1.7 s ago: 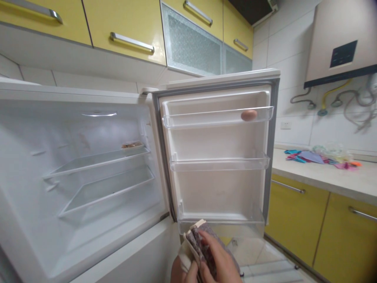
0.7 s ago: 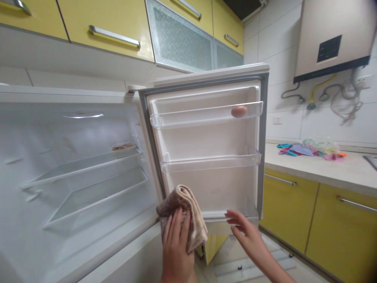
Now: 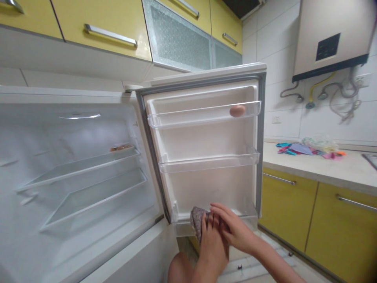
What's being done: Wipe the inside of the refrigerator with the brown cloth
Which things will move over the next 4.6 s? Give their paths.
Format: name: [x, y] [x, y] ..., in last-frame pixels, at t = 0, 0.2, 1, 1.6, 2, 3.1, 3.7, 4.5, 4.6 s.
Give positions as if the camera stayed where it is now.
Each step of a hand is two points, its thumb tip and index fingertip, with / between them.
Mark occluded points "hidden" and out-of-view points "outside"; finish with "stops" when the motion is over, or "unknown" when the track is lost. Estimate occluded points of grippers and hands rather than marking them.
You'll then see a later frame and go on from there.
brown cloth: [203, 222] [207, 220] [193, 225] [233, 225] [233, 229] [231, 226] [232, 227] [189, 217] [192, 221]
left hand: [225, 243]/[224, 216] [227, 252]/[231, 224] [167, 238]/[174, 216] [169, 240]/[174, 221] [168, 240]/[175, 221] [165, 247]/[174, 219] [167, 246]/[175, 219] stops
right hand: [225, 228]/[211, 212] [215, 228]/[205, 213] [179, 239]/[179, 222] [229, 237]/[229, 225] [229, 236]/[225, 227] [220, 237]/[215, 217] [226, 232]/[222, 223] [189, 218]/[181, 214] [192, 220]/[183, 221]

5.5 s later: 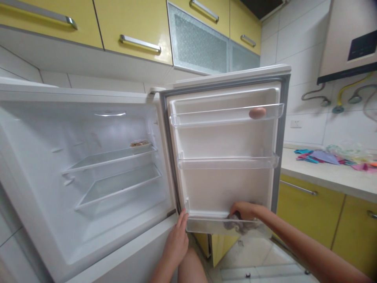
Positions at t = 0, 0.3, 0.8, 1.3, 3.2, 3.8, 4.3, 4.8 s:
brown cloth: [240, 223] [207, 220] [212, 222] [246, 223] [216, 224] [234, 223] [242, 225] [201, 218]
right hand: [242, 221]/[230, 220] [209, 219]/[200, 218] [212, 222]/[204, 220] [247, 218]/[236, 221] [218, 221]/[206, 219] [231, 225]/[223, 216] [239, 224]/[233, 219] [201, 216]/[194, 208]

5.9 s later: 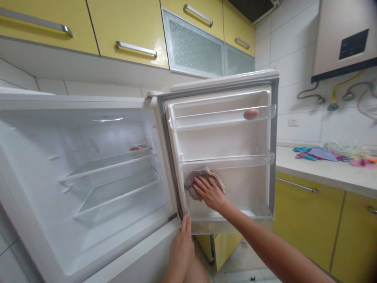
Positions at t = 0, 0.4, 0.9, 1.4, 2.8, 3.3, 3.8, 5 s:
brown cloth: [203, 183] [237, 177] [220, 179] [209, 194] hidden hidden [241, 181] [203, 199]
right hand: [201, 195]/[193, 185] [229, 184]/[231, 169] [211, 186]/[215, 170] [210, 204]/[203, 208] unknown

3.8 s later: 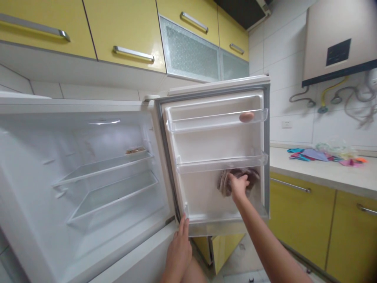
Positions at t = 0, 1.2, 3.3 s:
brown cloth: [237, 182] [201, 200] [202, 217]
left hand: [183, 244]/[187, 219] [184, 245]/[188, 220] [185, 239]/[188, 236]
right hand: [229, 173]/[239, 170] [199, 210]/[194, 211] [210, 201]/[196, 204]

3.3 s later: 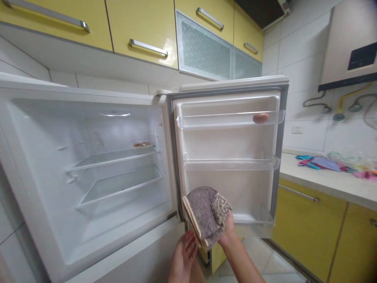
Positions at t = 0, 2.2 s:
brown cloth: [206, 215] [216, 231]
left hand: [187, 235]/[190, 232] [236, 243]/[218, 226]
right hand: [215, 199]/[200, 202] [248, 220]/[254, 233]

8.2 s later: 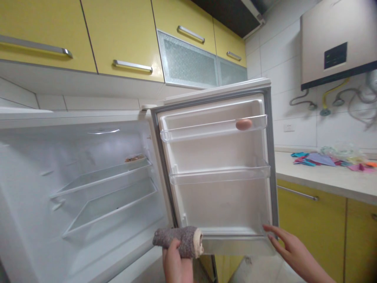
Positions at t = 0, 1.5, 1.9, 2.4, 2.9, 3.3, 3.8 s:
brown cloth: [179, 241] [232, 186] [266, 188] [174, 189] [184, 193] [193, 196] [185, 194]
left hand: [178, 235]/[172, 229] [243, 212]/[252, 193] [272, 205]/[288, 190] [199, 193]/[184, 182] unknown
right hand: [268, 236]/[263, 228] [287, 178]/[269, 166] [289, 176]/[271, 166] [278, 178]/[266, 168] [277, 181]/[266, 169] [279, 180]/[267, 168] [281, 182]/[268, 170]

